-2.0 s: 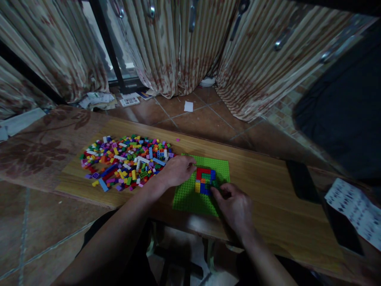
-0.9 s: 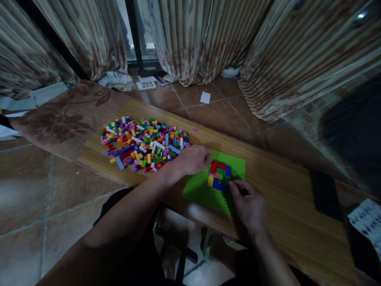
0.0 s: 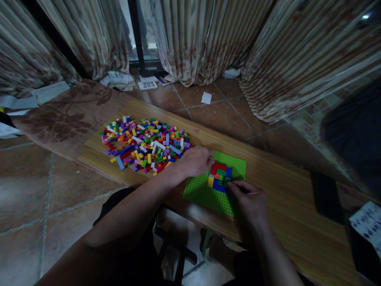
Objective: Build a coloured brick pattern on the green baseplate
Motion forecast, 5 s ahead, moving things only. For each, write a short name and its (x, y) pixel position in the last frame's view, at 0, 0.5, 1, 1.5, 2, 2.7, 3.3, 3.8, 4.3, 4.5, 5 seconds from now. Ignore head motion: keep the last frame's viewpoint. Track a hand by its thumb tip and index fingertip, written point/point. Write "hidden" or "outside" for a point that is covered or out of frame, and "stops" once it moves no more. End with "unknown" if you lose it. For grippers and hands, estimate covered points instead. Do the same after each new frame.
left hand: (212, 161)/(211, 163) (225, 172)/(226, 167) (222, 174)/(225, 168) (222, 173)/(226, 169) (219, 160)/(223, 162) (215, 169)/(223, 169) (207, 142)/(213, 140) (153, 106)/(159, 106) (128, 98)/(135, 97) (117, 95)/(123, 94) (106, 94)/(114, 92)
right hand: (228, 182)/(229, 185) (227, 181)/(228, 184) (226, 180)/(227, 185) (228, 180)/(227, 186) (231, 176)/(231, 173) (225, 179)/(226, 176) (237, 191)/(234, 186) (176, 187)/(173, 180) (165, 176)/(168, 168) (171, 174)/(174, 167) (154, 166)/(155, 162)

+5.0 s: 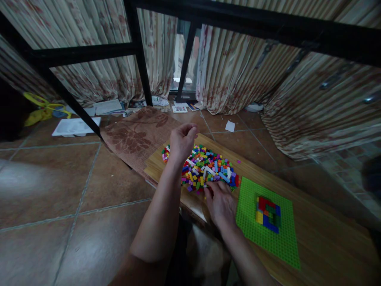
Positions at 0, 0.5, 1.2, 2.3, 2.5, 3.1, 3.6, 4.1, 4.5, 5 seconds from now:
grey brick: hidden hidden hidden hidden hidden (237, 203) (266, 227) (288, 252) (290, 229) (274, 213)
left hand: (196, 128)/(199, 127) (193, 129)/(197, 127) (192, 127)/(195, 127) (211, 137)/(210, 135) (211, 139)/(211, 138) (216, 141)/(217, 142) (272, 209)/(270, 213) (290, 250)/(282, 251) (284, 222)/(278, 226) (263, 199)/(260, 197)
right hand: (208, 188)/(207, 184) (203, 190)/(198, 186) (201, 165)/(196, 161) (221, 189)/(215, 183) (235, 196)/(229, 188) (237, 205)/(232, 195) (266, 231)/(264, 227) (284, 255)/(278, 246) (296, 236)/(288, 229) (279, 217)/(273, 210)

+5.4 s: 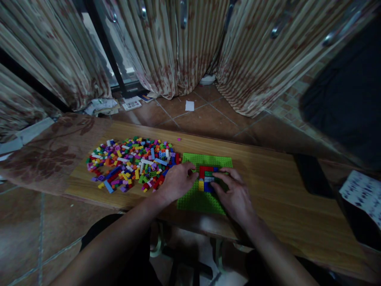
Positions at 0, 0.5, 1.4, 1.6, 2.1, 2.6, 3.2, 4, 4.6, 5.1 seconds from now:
left hand: (196, 174)/(197, 172) (202, 177)/(200, 169) (204, 178)/(200, 169) (205, 178)/(201, 171) (205, 179)/(201, 172) (205, 180)/(201, 171) (204, 175)/(199, 169) (203, 175)/(201, 168) (198, 168)/(201, 171) (198, 169)/(202, 169)
right hand: (214, 182)/(213, 175) (221, 181)/(218, 175) (214, 179)/(217, 173) (214, 178)/(216, 173) (213, 176)/(214, 174) (213, 175)/(215, 173) (212, 174)/(216, 173) (220, 171)/(216, 175) stops

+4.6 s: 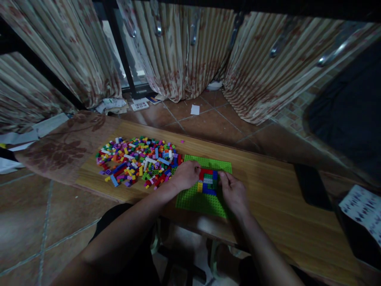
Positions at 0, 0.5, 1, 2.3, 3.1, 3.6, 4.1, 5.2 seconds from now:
yellow brick: (170, 181) (170, 181) (170, 181) (179, 188) (196, 197) (199, 191) (201, 186) (201, 185)
left hand: (198, 169)/(202, 173) (198, 171)/(202, 171) (167, 137)/(171, 138) (180, 180)/(183, 186) (194, 199)/(197, 197) (195, 190)/(199, 188) (197, 184)/(199, 183) (195, 179)/(198, 181)
right hand: (222, 172)/(216, 176) (222, 173)/(216, 178) (232, 176)/(227, 176) (178, 190)/(183, 185) (196, 203)/(196, 197) (198, 196)/(200, 196) (198, 190)/(203, 192) (197, 191)/(206, 189)

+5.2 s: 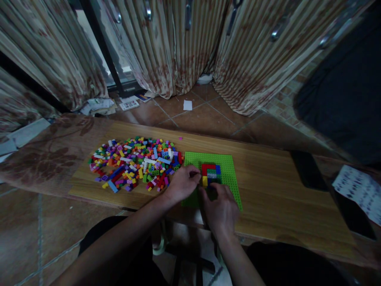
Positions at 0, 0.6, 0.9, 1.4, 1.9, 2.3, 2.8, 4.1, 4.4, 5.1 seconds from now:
yellow brick: (205, 181) (206, 188) (222, 198) (218, 184) (212, 181) stops
left hand: (199, 175)/(202, 177) (197, 175)/(200, 177) (199, 180)/(201, 182) (200, 179)/(201, 178) (202, 178)/(200, 175) (206, 178)/(200, 171) (207, 177)/(201, 171) (207, 170)/(200, 166) unknown
right hand: (202, 187)/(210, 185) (210, 193)/(212, 190) (227, 204)/(226, 197) (223, 188)/(220, 182) (219, 185)/(219, 177) (226, 180)/(222, 176) (217, 179)/(219, 176) (238, 174)/(235, 175) (220, 202)/(215, 198) (167, 191)/(165, 182)

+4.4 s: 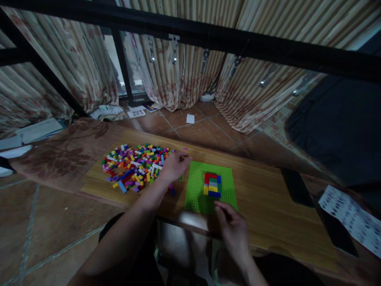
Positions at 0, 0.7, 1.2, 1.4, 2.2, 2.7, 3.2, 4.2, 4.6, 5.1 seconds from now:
long light blue brick: (170, 167) (170, 167) (170, 169) (170, 168) (182, 188) (170, 184) stops
red brick: (184, 166) (184, 166) (184, 166) (184, 166) (184, 166) (184, 166) (184, 168) (189, 175) (192, 179) (219, 208)
right hand: (219, 207)/(214, 204) (172, 195)/(170, 186) (172, 174)/(172, 169) (170, 169)/(169, 168) (181, 190)/(181, 188) (176, 177)/(176, 174) (182, 162)/(180, 160) (181, 170)/(177, 163) (192, 177)/(193, 166) (220, 212)/(220, 209)

